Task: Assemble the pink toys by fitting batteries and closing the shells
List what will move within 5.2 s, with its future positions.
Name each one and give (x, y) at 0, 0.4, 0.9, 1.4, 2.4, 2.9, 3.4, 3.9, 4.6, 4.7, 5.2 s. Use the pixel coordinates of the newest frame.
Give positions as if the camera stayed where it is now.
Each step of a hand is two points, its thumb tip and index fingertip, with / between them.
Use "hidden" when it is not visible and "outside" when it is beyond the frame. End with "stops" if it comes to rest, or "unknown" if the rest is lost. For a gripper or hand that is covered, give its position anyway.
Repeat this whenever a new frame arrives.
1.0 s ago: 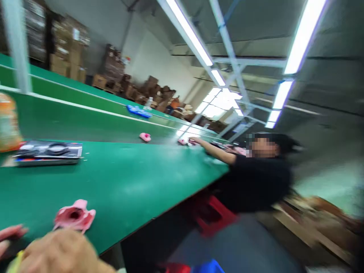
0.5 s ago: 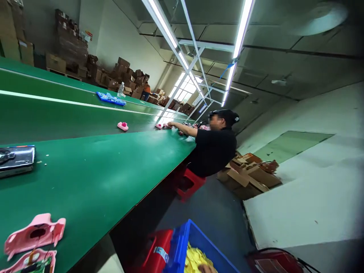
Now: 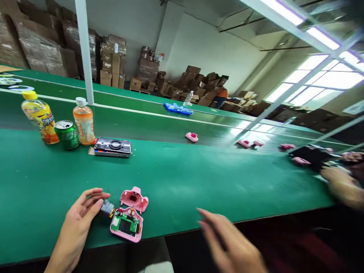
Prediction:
pink toy camera: (129, 217) (129, 217) (129, 215) (130, 211) (132, 212) (131, 214) (132, 216) (129, 214) (121, 190) (118, 183) (119, 171)
small silver battery: (108, 207) (111, 204) (122, 209) (129, 212) (124, 218) (129, 219) (131, 224) (130, 227) hidden hidden hidden
left hand: (105, 195)/(101, 190) (101, 197)/(102, 190) (123, 212)/(124, 205) (129, 215)/(132, 211) (118, 210)/(123, 213) (112, 235)/(123, 216) (114, 236)/(123, 224) (118, 238)/(124, 227) (107, 186)/(117, 174) (106, 180)/(120, 172) (104, 171)/(115, 163)
right hand: (205, 228)/(198, 213) (109, 210)/(107, 202) (122, 214)/(120, 202) (132, 218)/(126, 217) (126, 226)/(121, 225) (125, 233)/(120, 224) (137, 243)/(136, 233) (118, 201)/(138, 197) (125, 188)/(121, 186) (119, 177)/(122, 172) (114, 182)/(117, 175)

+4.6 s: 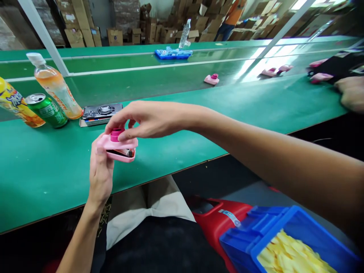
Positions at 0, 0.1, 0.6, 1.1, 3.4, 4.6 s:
pink toy camera: (118, 146) (113, 140) (109, 130) (110, 133) hidden hidden
pink toy camera: hidden hidden hidden hidden outside (78, 162)
left hand: (98, 142)/(108, 132) (94, 137)/(110, 129) (90, 129)/(103, 122) (94, 128)/(99, 125) outside (53, 154)/(49, 155)
right hand: (115, 138)/(109, 136) (103, 127)/(106, 123) (105, 137)/(107, 132) (118, 144)/(117, 140) (150, 102)/(153, 104) (90, 151)/(83, 143)

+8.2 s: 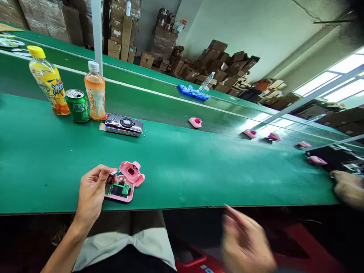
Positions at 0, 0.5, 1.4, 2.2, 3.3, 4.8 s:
pink toy camera: (124, 183) (124, 183) (127, 181) (131, 181) (133, 183) (150, 171)
small silver battery: (110, 177) (117, 180) (128, 186) (127, 191) (129, 190) hidden
left hand: (108, 167)/(114, 173) (113, 169)/(108, 183) (117, 179)/(120, 181) (116, 188)/(121, 187) (120, 199)/(121, 192) (131, 156)/(140, 149)
right hand: (218, 211)/(209, 199) (110, 189)/(115, 190) (131, 189)/(122, 186) (132, 195)/(124, 192) (124, 165)/(144, 170) (150, 160)/(139, 160)

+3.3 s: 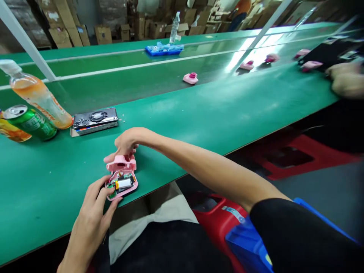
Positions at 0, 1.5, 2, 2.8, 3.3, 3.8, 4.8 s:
pink toy camera: (122, 177) (120, 162) (119, 157) (117, 153) (116, 152) (111, 145) (122, 147)
left hand: (117, 196)/(116, 190) (96, 155)/(110, 141) (105, 158)/(99, 137) (97, 151)/(103, 135) (95, 151)/(102, 134) (93, 149)/(98, 136) (108, 146)/(108, 140)
right hand: (110, 163)/(131, 159) (118, 149)/(104, 156) (115, 148)/(112, 142) (109, 137)/(111, 140) (104, 138)/(107, 142) (108, 157)/(114, 154) (122, 159)/(131, 152)

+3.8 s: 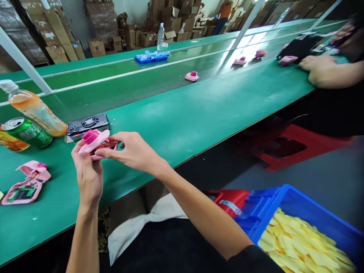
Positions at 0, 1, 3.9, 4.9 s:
pink toy camera: (95, 144) (106, 145) hidden hidden
left hand: (80, 149)/(87, 138) (95, 146)/(97, 142) unknown
right hand: (95, 155)/(101, 153) (107, 156)/(116, 150) (84, 179)/(91, 180) unknown

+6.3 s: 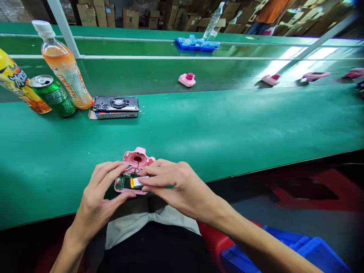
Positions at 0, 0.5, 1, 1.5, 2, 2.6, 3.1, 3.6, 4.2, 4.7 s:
pink toy camera: (134, 173) (134, 173) (135, 172) (135, 172) (137, 171) (136, 175) (121, 180) (117, 157) (123, 136) (139, 128)
small silver battery: (138, 183) (138, 184) (134, 184) (134, 184) (139, 182) (137, 184) (120, 188) hidden hidden hidden
left hand: (132, 189)/(131, 166) (123, 178)/(129, 176) (123, 182)/(129, 178) (124, 180)/(128, 178) (125, 196)/(133, 177) (126, 196)/(132, 184) (116, 193)/(109, 171) (88, 146)/(107, 129) (102, 132)/(110, 121) (119, 127)/(122, 120)
right hand: (140, 183)/(133, 189) (143, 188)/(134, 188) (139, 189)/(131, 186) (137, 188)/(130, 185) (140, 195)/(128, 187) (151, 137)/(152, 154) (119, 162)/(129, 160) (112, 145)/(107, 133) (109, 143)/(131, 144) (130, 136)/(133, 132)

